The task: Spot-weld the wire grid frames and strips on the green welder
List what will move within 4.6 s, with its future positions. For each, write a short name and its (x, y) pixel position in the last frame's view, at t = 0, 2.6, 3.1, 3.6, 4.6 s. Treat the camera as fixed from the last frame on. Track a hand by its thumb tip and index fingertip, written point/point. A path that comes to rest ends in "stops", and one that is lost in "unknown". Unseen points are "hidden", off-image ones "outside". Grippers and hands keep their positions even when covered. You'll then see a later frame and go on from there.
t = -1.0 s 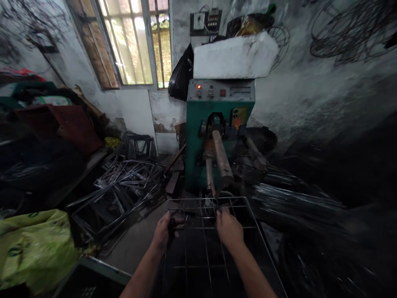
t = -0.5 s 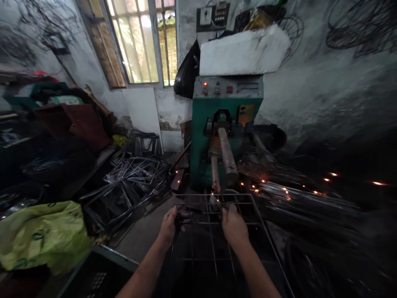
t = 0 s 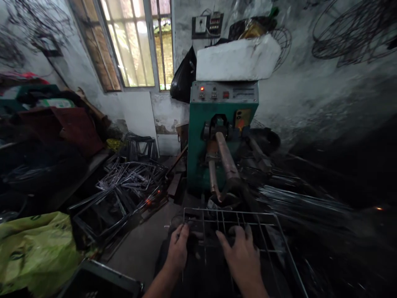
rectangular wire grid frame: (231, 252) (239, 261) (235, 261) (243, 262) (239, 256)

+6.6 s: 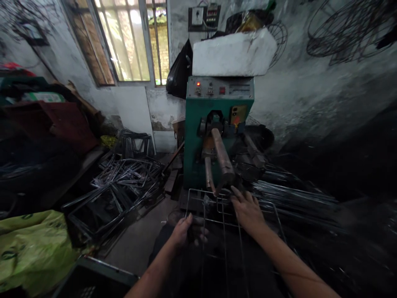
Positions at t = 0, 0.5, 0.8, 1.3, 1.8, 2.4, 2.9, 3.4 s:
rectangular wire grid frame: (231, 236) (231, 232) (230, 233) (231, 234) (229, 233) (230, 229) (230, 235) (218, 241)
left hand: (191, 212)/(202, 223) (191, 210)/(203, 220) (190, 212)/(202, 221) (191, 213)/(202, 223) (190, 212)/(201, 223) (191, 211)/(202, 219) (192, 211)/(202, 219) (179, 223)/(188, 231)
right hand: (236, 203)/(230, 199) (235, 201)/(229, 197) (235, 201)/(229, 197) (236, 203)/(228, 200) (235, 203)/(227, 199) (234, 199)/(229, 197) (233, 200)/(226, 198) (258, 209)/(255, 203)

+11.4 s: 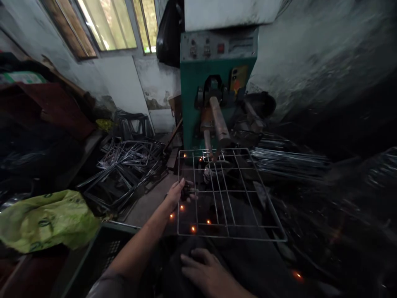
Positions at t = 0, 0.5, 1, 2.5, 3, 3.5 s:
rectangular wire grid frame: (225, 190) (229, 189) (226, 189) (216, 173) (215, 167) (200, 157)
left hand: (186, 177)/(191, 184) (187, 178)/(194, 186) (185, 177)/(193, 187) (181, 165)/(187, 172) (180, 160)/(187, 166) unknown

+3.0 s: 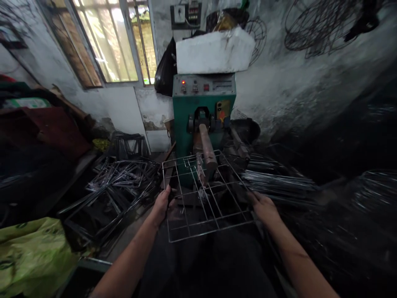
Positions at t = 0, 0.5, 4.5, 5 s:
rectangular wire grid frame: (205, 193) (191, 181) hidden hidden
right hand: (247, 193)/(244, 196) (226, 172)/(226, 176) (213, 207)/(216, 208) (206, 201)/(211, 204)

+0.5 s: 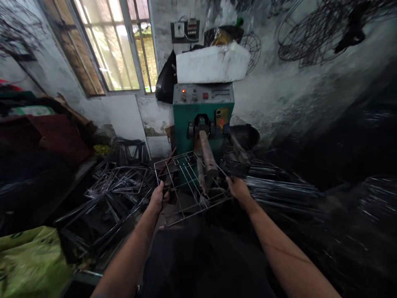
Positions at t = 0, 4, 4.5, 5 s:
narrow wire strip: hidden (202, 217) (195, 212) (194, 206)
right hand: (228, 178)/(227, 182) (215, 215)/(218, 216) (208, 208)/(213, 211) (205, 201)/(210, 203)

